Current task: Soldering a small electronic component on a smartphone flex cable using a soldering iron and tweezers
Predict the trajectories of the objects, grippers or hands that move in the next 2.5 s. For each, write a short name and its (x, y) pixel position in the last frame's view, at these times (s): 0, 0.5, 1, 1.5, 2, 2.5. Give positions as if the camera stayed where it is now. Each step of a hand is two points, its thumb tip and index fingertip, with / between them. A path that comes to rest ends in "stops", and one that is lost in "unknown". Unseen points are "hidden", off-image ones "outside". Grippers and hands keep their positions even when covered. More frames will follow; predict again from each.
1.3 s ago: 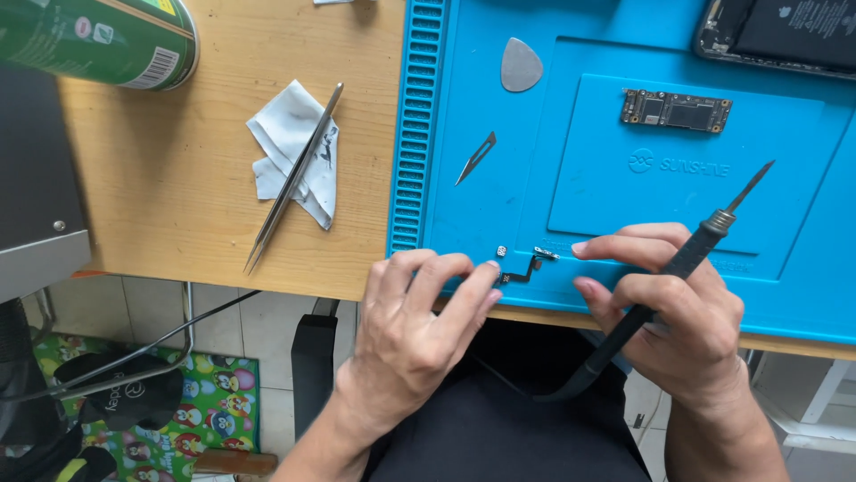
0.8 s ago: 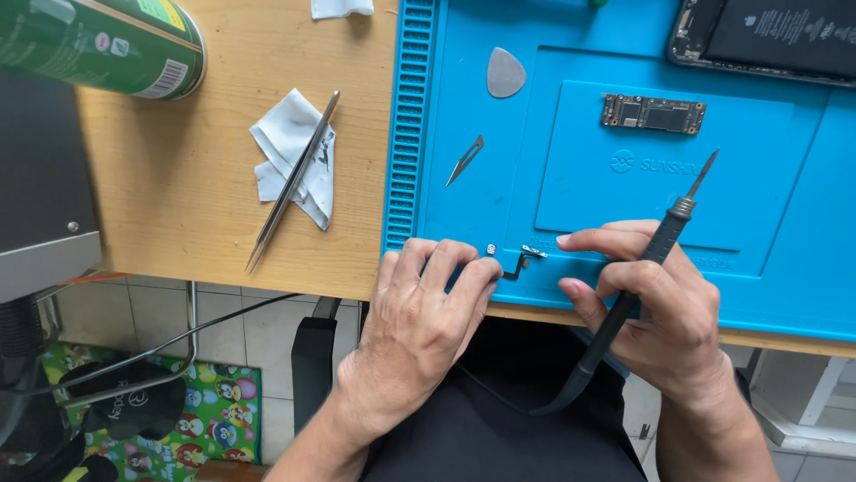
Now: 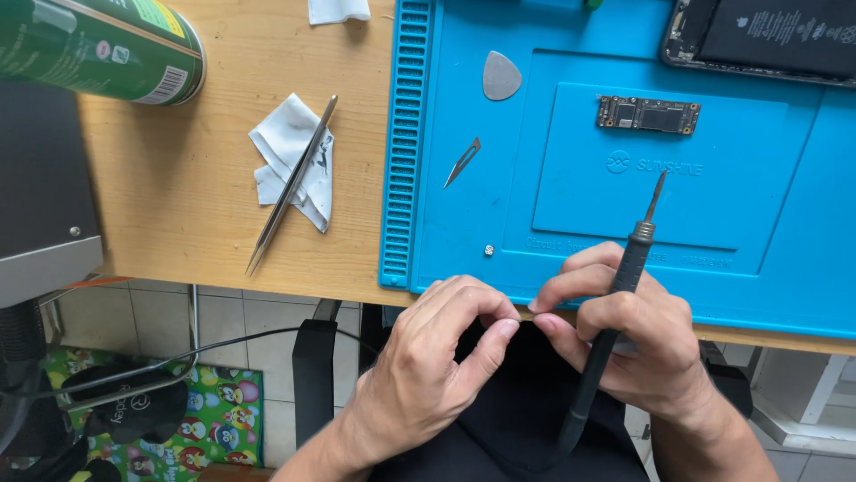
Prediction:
black soldering iron: (621, 295) (621, 308) (619, 308) (658, 292) (722, 322) (414, 403)
small black flex cable: (523, 313) (542, 331) (529, 330) (488, 235) (452, 213) (424, 262)
left hand: (509, 321)/(504, 323) (532, 336)/(532, 320) (518, 345)/(512, 332) (470, 273)/(472, 263) (438, 238)/(437, 226) (441, 464)/(404, 387)
right hand: (538, 322)/(585, 340) (552, 335)/(597, 342) (544, 332)/(589, 347) (581, 304)/(614, 302) (736, 371)/(723, 292) (373, 433)/(392, 417)

